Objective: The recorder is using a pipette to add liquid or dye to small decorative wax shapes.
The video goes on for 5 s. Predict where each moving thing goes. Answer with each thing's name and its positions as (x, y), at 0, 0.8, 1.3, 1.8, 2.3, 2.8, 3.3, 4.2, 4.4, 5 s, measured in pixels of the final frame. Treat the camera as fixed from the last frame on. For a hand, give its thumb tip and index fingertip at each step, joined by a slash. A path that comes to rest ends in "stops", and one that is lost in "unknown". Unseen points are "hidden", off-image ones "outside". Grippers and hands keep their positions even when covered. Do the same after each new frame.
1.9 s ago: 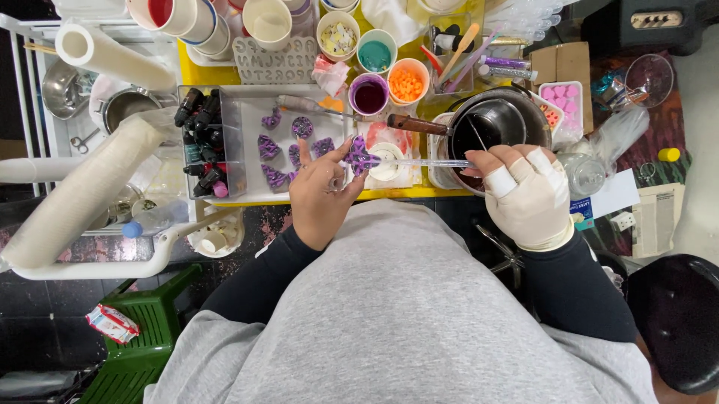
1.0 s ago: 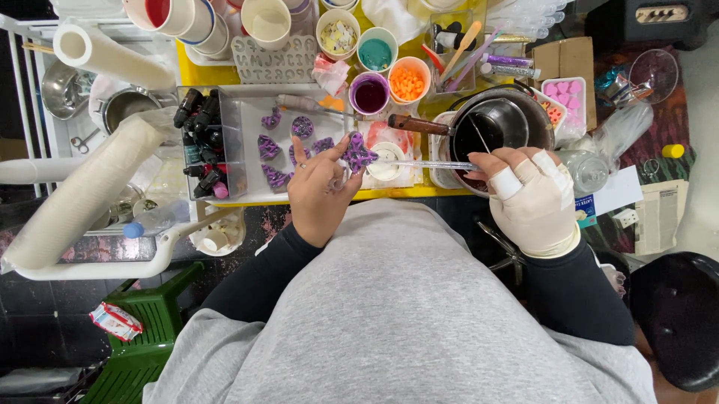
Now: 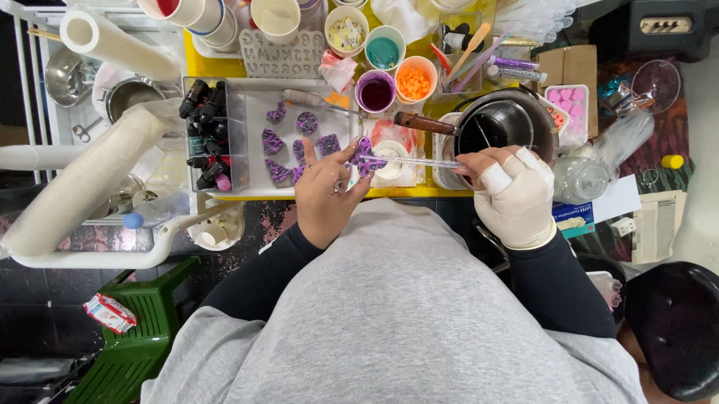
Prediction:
clear plastic pipette: (425, 162) (426, 159) (428, 159) (423, 159) (424, 170) (425, 173) (461, 153) (464, 166) (462, 162) (431, 168)
purple butterfly wax shape: (365, 158) (361, 159) (358, 158) (355, 157) (350, 154) (353, 156) (341, 135) (337, 121) (338, 121) (362, 124)
left hand: (368, 175)/(340, 185) (364, 177)/(336, 187) (361, 175)/(338, 186) (358, 174)/(337, 185) (353, 171)/(334, 182) (357, 172)/(337, 179) (346, 147)/(328, 155) (340, 134)/(325, 138) (341, 131)/(323, 137) (349, 184)/(344, 174)
right hand: (472, 172)/(463, 161) (473, 168)/(466, 158) (463, 171)/(462, 154) (466, 175)/(453, 155) (467, 183)/(460, 167) (469, 185)/(462, 171) (492, 178)/(503, 168) (486, 184)/(497, 173) (485, 181)/(495, 171) (483, 171)/(475, 160)

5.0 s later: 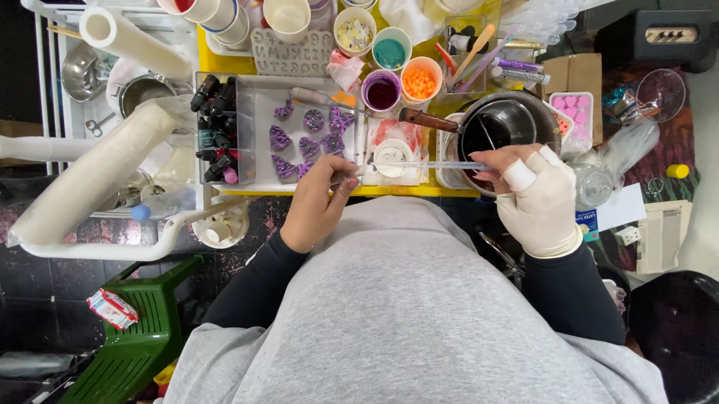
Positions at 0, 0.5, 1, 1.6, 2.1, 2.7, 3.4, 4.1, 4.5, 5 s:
clear plastic pipette: (436, 165) (434, 174) (424, 191) (410, 197) (413, 186) (423, 177) (451, 173) (449, 175) (428, 166) (417, 165)
purple square wax shape: (333, 145) (333, 145) (333, 145) (333, 145) (333, 145) (333, 145) (333, 145) (368, 138) (387, 146) (388, 149)
left hand: (354, 181)/(349, 170) (370, 185)/(360, 171) (383, 202)/(374, 187) (387, 204)/(382, 187) (387, 194)/(382, 179) (371, 178)/(378, 165) (345, 163)/(341, 141) (346, 155)/(340, 137) (361, 165)/(337, 150) (363, 168)/(339, 158)
right hand: (488, 169)/(480, 157) (502, 178)/(494, 164) (486, 192)/(471, 179) (443, 202)/(446, 194) (448, 194)/(449, 180) (464, 190)/(459, 172) (485, 185)/(491, 174) (482, 188)/(488, 177) (467, 178)/(468, 169) (455, 178)/(454, 171)

